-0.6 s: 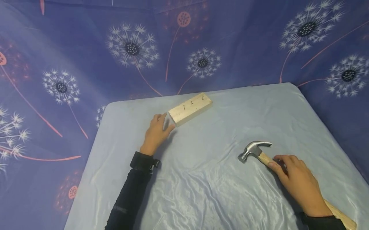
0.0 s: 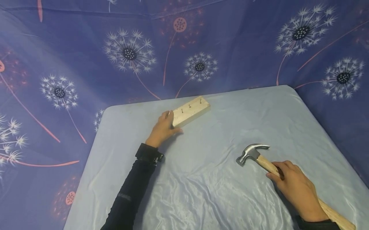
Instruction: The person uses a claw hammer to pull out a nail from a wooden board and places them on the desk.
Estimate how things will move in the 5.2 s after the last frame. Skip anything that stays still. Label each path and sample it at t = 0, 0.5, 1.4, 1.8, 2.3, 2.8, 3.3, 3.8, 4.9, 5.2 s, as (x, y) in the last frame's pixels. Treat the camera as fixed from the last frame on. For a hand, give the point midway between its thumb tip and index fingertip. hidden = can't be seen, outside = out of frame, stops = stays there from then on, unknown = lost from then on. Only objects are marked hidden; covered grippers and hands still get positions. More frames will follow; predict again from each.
claw hammer with wooden handle: (280, 174) (280, 171) (279, 165) (274, 163) (265, 159) (255, 160) (248, 163) (240, 145) (255, 140) (255, 139)
small wooden board: (189, 112) (189, 112) (188, 121) (196, 130) (205, 142) stops
small metal nail: (201, 101) (201, 101) (199, 108) (209, 117) (218, 130) stops
small metal nail: (190, 106) (190, 106) (189, 114) (198, 124) (207, 137) stops
small metal nail: (182, 111) (182, 111) (182, 120) (190, 130) (198, 143) hidden hidden hidden hidden hidden
left hand: (177, 120) (178, 122) (179, 131) (186, 141) (194, 155) (205, 145) (214, 155) (204, 145) (210, 158) (211, 161)
right hand: (272, 172) (274, 170) (274, 162) (269, 159) (259, 155) (245, 158) (233, 162) (243, 159) (261, 139) (258, 137)

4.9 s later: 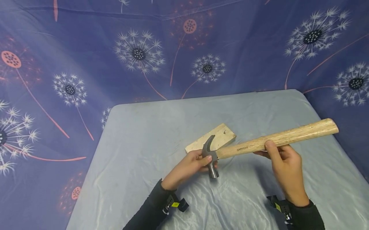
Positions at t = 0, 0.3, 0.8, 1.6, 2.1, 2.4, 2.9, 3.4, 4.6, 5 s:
claw hammer with wooden handle: (262, 144) (262, 143) (262, 138) (249, 117) (235, 110) (229, 105) (231, 102) (245, 110) (261, 108) (251, 114)
small metal nail: (224, 132) (224, 132) (224, 132) (224, 132) (224, 132) (224, 132) (222, 129) (225, 131) (216, 133) (209, 138)
left hand: (215, 160) (217, 163) (222, 169) (202, 151) (201, 152) (201, 152) (201, 153) (202, 158) (206, 138) (211, 140)
right hand: (268, 143) (266, 141) (261, 140) (251, 118) (233, 103) (226, 98) (231, 99) (247, 110) (262, 108) (251, 113)

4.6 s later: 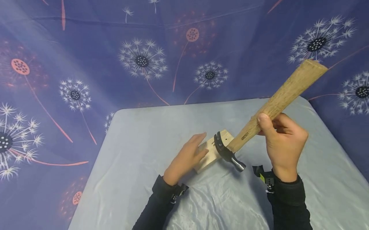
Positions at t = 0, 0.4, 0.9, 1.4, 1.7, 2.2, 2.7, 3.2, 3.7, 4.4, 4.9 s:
claw hammer with wooden handle: (263, 116) (252, 122) (252, 121) (256, 122) (255, 120) (237, 122) (222, 118) (216, 116) (213, 113) (212, 115) (217, 118)
small metal nail: (217, 140) (210, 145) (191, 136) (176, 143) (177, 146) stops
left hand: (207, 145) (213, 147) (192, 138) (177, 145) (179, 146) (196, 152) (199, 158) stops
right hand: (264, 116) (253, 121) (250, 125) (256, 126) (253, 123) (236, 121) (219, 114) (212, 110) (211, 109) (211, 112) (217, 116)

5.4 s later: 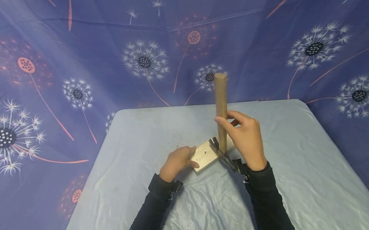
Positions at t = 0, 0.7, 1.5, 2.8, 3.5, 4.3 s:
claw hammer with wooden handle: (222, 118) (229, 116) (238, 114) (238, 117) (230, 124) (212, 121)
small metal nail: (214, 144) (214, 141) (208, 140) (172, 140) (173, 150) hidden
left hand: (199, 158) (200, 158) (203, 147) (178, 138) (175, 151) (200, 156)
right hand: (221, 117) (229, 115) (238, 115) (239, 118) (229, 121) (211, 118)

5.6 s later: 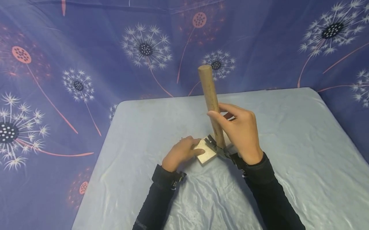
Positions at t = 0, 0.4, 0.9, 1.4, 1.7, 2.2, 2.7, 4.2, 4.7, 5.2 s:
claw hammer with wooden handle: (214, 111) (216, 114) (233, 113) (242, 110) (246, 109) (247, 108) (244, 108) (238, 109) (233, 110) (219, 116)
small metal nail: (210, 142) (212, 142) (215, 139) (214, 134) (212, 134) (208, 132) (202, 130) (183, 144) hidden hidden
left hand: (205, 150) (207, 148) (206, 148) (206, 145) (208, 134) (211, 134) (206, 131) (187, 144) (194, 129) (211, 136)
right hand: (213, 111) (216, 115) (233, 115) (243, 115) (245, 115) (246, 115) (243, 116) (239, 115) (235, 115) (221, 119)

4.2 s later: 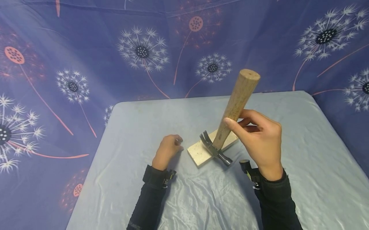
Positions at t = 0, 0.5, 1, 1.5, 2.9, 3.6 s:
claw hammer with wooden handle: (232, 114) (227, 115) (214, 120) (205, 124) (191, 125) (154, 136)
left hand: (183, 146) (190, 132) (206, 140) (206, 140) (194, 137) (156, 144)
right hand: (233, 119) (229, 119) (215, 123) (205, 128) (210, 126) (240, 123)

